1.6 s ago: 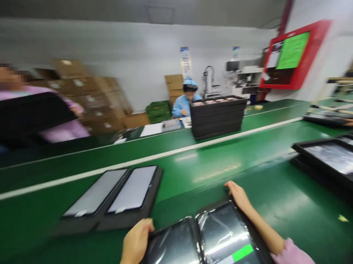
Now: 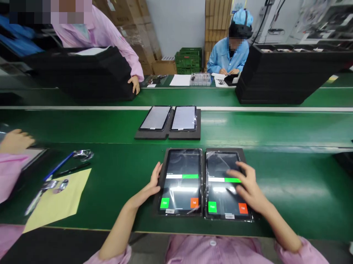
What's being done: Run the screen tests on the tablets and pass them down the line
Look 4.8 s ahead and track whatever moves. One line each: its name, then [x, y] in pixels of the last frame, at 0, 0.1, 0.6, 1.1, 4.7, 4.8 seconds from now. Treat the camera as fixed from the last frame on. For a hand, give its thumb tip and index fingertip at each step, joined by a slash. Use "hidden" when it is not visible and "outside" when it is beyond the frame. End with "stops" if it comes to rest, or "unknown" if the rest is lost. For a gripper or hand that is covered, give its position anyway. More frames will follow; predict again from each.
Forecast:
black foam tray with two tablets: [204, 185] [204, 186] [203, 188] [202, 183] hidden [201, 194]
left hand: [161, 182]/[158, 162] [163, 194]/[158, 167] [196, 165]/[199, 155] [205, 164]/[203, 157] unknown
right hand: [233, 185]/[226, 172] [223, 219]/[215, 200] [242, 157]/[239, 157] [238, 163]/[238, 160] [258, 204]/[264, 208] [250, 183]/[249, 187]

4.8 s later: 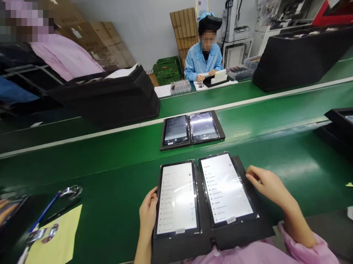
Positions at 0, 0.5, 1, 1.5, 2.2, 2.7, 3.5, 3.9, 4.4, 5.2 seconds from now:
left hand: [156, 194]/[157, 189] [158, 201]/[158, 186] [157, 194]/[158, 181] [153, 194]/[153, 181] [152, 206]/[162, 193] [154, 203]/[163, 187] [197, 173]/[201, 154] [197, 172]/[200, 155] [189, 168]/[189, 161] [187, 154]/[186, 161]
right hand: [244, 178]/[244, 182] [233, 174]/[228, 173] [222, 187]/[215, 191] [237, 173]/[229, 176] [225, 181]/[216, 179] [235, 174]/[223, 171] [227, 152]/[219, 149] [227, 152]/[219, 150] [230, 148]/[222, 154] [223, 143]/[222, 150]

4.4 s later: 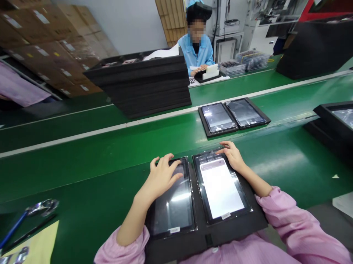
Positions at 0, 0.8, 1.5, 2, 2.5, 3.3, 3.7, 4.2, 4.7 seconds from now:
black foam tray with two tablets: [196, 202] [196, 198] [195, 192] [194, 196] [197, 199] [196, 201] [198, 200] stops
left hand: [182, 171]/[181, 163] [179, 156]/[179, 164] [184, 159]/[181, 163] [179, 161]/[180, 159] [178, 191]/[184, 154] [179, 192]/[187, 155] [181, 196]/[186, 157] [186, 197]/[190, 161] [190, 195]/[190, 175]
right hand: [225, 148]/[216, 153] [217, 142]/[216, 150] [226, 136]/[219, 149] [223, 138]/[217, 149] [220, 170]/[216, 145] [220, 167]/[221, 146] [223, 174]/[218, 151] [230, 166]/[231, 162] [230, 166]/[231, 163]

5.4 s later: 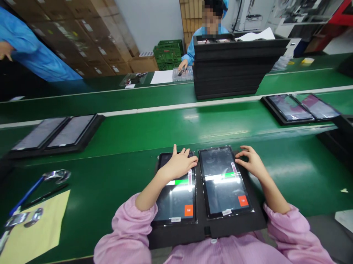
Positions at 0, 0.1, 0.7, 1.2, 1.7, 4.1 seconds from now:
black foam tray with two tablets: [200, 192] [200, 191] [199, 190] [197, 179] [196, 175] [198, 177]
left hand: [197, 162]/[196, 162] [195, 162]/[195, 161] [168, 147]/[170, 156] [151, 152]/[167, 157] [150, 147]/[168, 151] unknown
right hand: [235, 159]/[235, 157] [235, 158]/[235, 154] [236, 152]/[230, 151] [234, 151]/[230, 153] [230, 143]/[223, 141] [241, 145]/[232, 138]

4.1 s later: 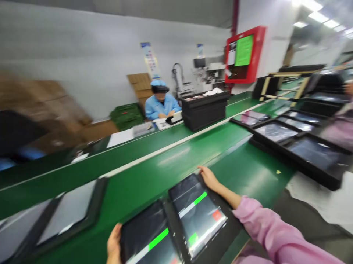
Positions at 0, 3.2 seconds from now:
black foam tray with two tablets: [174, 231] [209, 140]
right hand: [201, 173]/[193, 170] [214, 166]/[211, 162]

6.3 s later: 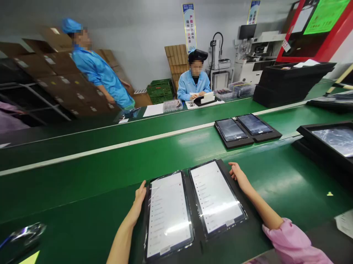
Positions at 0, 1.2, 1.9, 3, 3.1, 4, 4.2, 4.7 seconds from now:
black foam tray with two tablets: [194, 213] [194, 215] [192, 216] [195, 215] [195, 215] [188, 217] stops
left hand: [146, 185]/[146, 181] [151, 199]/[141, 185] [151, 227]/[143, 190] [139, 192]/[138, 184] [137, 185]/[141, 180] [182, 197]/[185, 176] [179, 203]/[186, 191] [166, 187]/[173, 181]
right hand: [231, 165]/[227, 165] [212, 198]/[213, 200] [212, 205]/[207, 209] [211, 205]/[205, 201] [212, 197]/[206, 191] [214, 172]/[208, 166] [218, 170]/[211, 172] [216, 169]/[211, 170]

